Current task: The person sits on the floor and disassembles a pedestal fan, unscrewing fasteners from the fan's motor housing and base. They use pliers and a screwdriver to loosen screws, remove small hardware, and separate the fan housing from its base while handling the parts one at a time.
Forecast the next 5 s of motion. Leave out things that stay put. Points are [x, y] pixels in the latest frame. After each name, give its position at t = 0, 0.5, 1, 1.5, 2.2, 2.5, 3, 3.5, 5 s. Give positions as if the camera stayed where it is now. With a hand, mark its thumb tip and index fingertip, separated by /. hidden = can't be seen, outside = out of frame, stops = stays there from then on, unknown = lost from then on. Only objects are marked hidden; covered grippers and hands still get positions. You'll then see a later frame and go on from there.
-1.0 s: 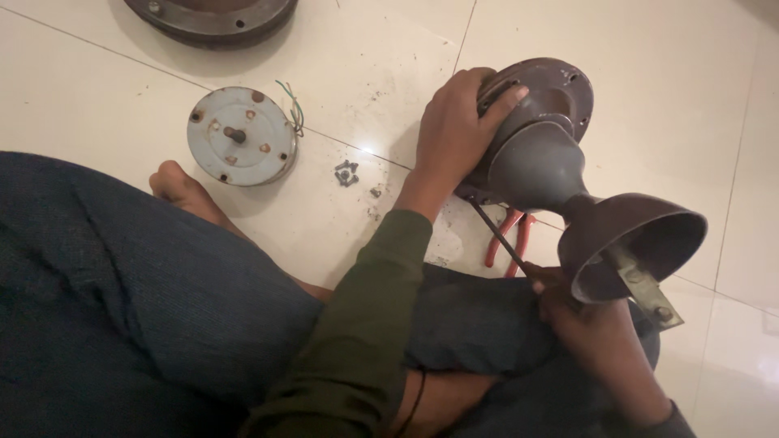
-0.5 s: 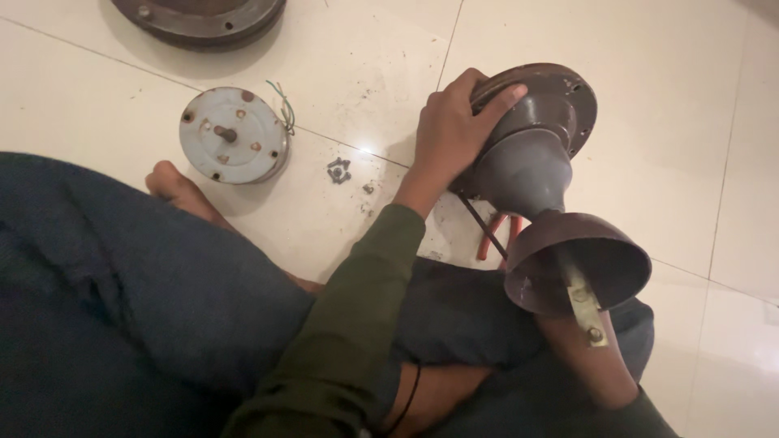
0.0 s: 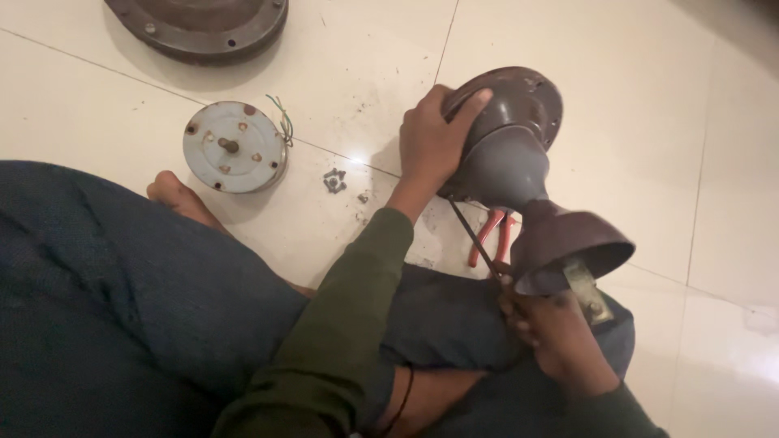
brown fan housing with rod and canopy cups: [514, 178] [513, 154] [512, 155] [515, 186] [512, 191] [510, 192] [508, 182] [508, 175] [504, 162]
long dark screwdriver: [486, 257] [489, 259] [494, 273] [493, 255] [478, 252] [478, 254] [484, 259] [487, 264] [480, 264]
left hand: [487, 94]/[463, 111] [450, 93]/[429, 128] [446, 94]/[429, 132] [486, 105]/[460, 124] [487, 107]/[467, 117] [484, 104]/[464, 116] [473, 100]/[452, 117] [463, 98]/[445, 117] [442, 91]/[428, 122]
right hand: [510, 290]/[504, 292] [505, 290]/[502, 272] [508, 301]/[507, 280] [533, 310]/[526, 291] [526, 319]/[514, 300] [526, 302]/[521, 291] [520, 291]/[513, 298] [510, 286]/[500, 283] [502, 288]/[489, 275]

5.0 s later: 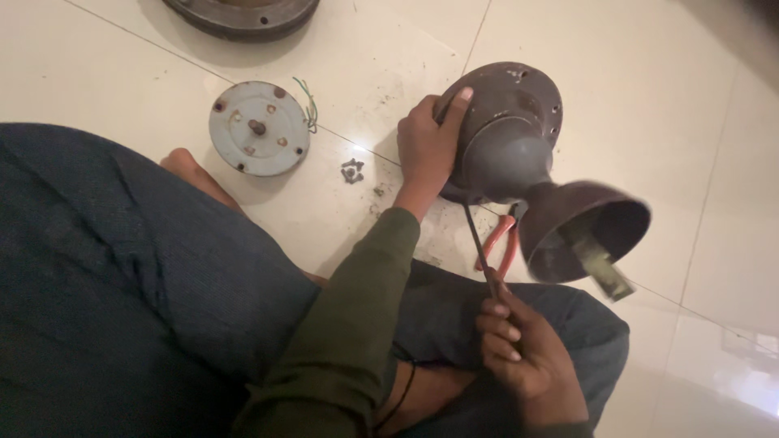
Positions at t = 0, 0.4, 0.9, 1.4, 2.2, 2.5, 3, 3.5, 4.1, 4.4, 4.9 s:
brown fan housing with rod and canopy cups: [521, 169] [514, 144] [536, 172] [542, 194] [546, 204] [547, 206] [547, 209] [540, 217] [535, 195] [541, 201] [529, 204]
long dark screwdriver: [486, 268] [497, 286] [509, 269] [508, 272] [512, 280] [512, 280] [511, 277] [497, 268] [498, 273] [497, 277] [495, 263]
left hand: [468, 91]/[449, 121] [438, 92]/[429, 128] [485, 92]/[460, 123] [519, 108]/[486, 126] [534, 116]/[497, 129] [536, 119]/[499, 132] [539, 123]/[503, 132] [538, 129]/[502, 136] [521, 103]/[487, 122] [526, 112]/[491, 127] [515, 110]/[483, 130]
right hand: [505, 293]/[493, 279] [509, 307]/[500, 287] [523, 307]/[521, 286] [522, 316]/[517, 290] [525, 320]/[521, 295] [525, 317]/[517, 293] [527, 315]/[524, 292] [522, 318]/[523, 294] [513, 312]/[513, 286] [508, 313]/[511, 284] [525, 296]/[525, 283]

